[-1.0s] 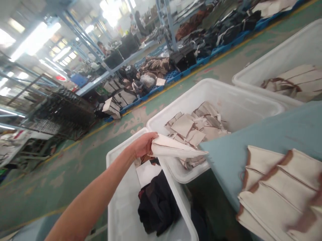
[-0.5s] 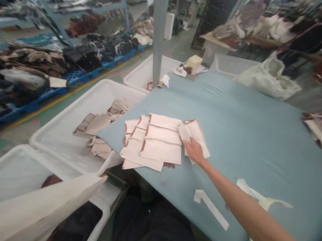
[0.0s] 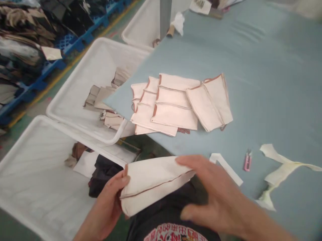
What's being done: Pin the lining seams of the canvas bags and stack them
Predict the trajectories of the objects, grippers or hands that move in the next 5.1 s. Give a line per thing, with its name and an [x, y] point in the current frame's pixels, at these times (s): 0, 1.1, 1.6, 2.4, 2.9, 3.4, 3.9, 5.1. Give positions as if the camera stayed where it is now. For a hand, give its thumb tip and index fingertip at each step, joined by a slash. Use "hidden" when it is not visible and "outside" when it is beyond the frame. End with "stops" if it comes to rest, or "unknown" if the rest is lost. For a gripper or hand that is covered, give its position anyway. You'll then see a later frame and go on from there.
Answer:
cream canvas bag with brown lining: [153, 182] [186, 177] outside outside outside [194, 214] [197, 220] outside
white fabric strip: [227, 169] [227, 169] [227, 169] [227, 169] [227, 169] [227, 169] [220, 174] outside
left hand: [127, 179]/[135, 174] [187, 181]/[187, 185] outside outside outside [191, 210]/[186, 219] [189, 211]/[187, 217] outside
right hand: [177, 190]/[178, 157] [191, 187]/[194, 188] outside outside [226, 226]/[222, 220] [221, 156]/[213, 149] [217, 160]/[211, 158] outside

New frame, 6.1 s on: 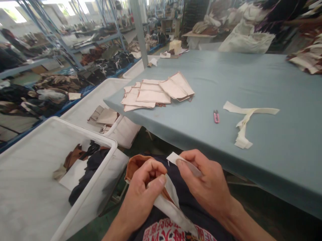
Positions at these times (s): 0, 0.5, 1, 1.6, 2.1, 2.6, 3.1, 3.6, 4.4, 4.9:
cream canvas bag with brown lining: [164, 194] [168, 200] [169, 201] [170, 198] [165, 200] [163, 202] [167, 202] [171, 199] [161, 199] [160, 197]
white fabric strip: [184, 164] [174, 178] [170, 177] [171, 175] [166, 178] [166, 183] [175, 186] [175, 187] [175, 204] [180, 200]
left hand: [165, 174]/[164, 176] [173, 184]/[181, 188] [168, 177]/[172, 191] [164, 175]/[169, 193] [160, 175]/[169, 188] [155, 176]/[155, 196] [159, 179]/[160, 197] [161, 180]/[162, 194] [148, 189]/[151, 208] [158, 207]/[159, 217]
right hand: [179, 160]/[178, 167] [179, 177]/[176, 180] [180, 190]/[167, 188] [168, 174]/[166, 175] [170, 172]/[169, 175] [162, 173]/[167, 178] [171, 172]/[171, 177] [168, 176]/[174, 185] [171, 189]/[174, 199] [174, 188]/[178, 198]

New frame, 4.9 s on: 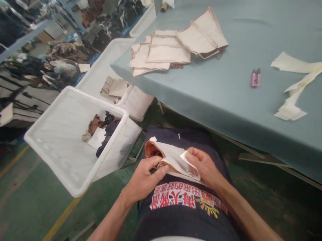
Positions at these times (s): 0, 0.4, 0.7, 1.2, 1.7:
cream canvas bag with brown lining: [170, 159] [186, 163] [187, 164] [183, 162] [182, 156]
white fabric strip: [190, 164] [204, 164] [205, 159] [199, 153] [193, 145]
left hand: [168, 167]/[168, 175] [192, 160]/[204, 166] [193, 155]/[205, 160] [186, 155]/[198, 161] [183, 152]/[192, 157]
right hand: [185, 154]/[188, 163] [201, 158]/[207, 172] [200, 152]/[207, 162] [190, 147]/[200, 156] [186, 141]/[194, 149]

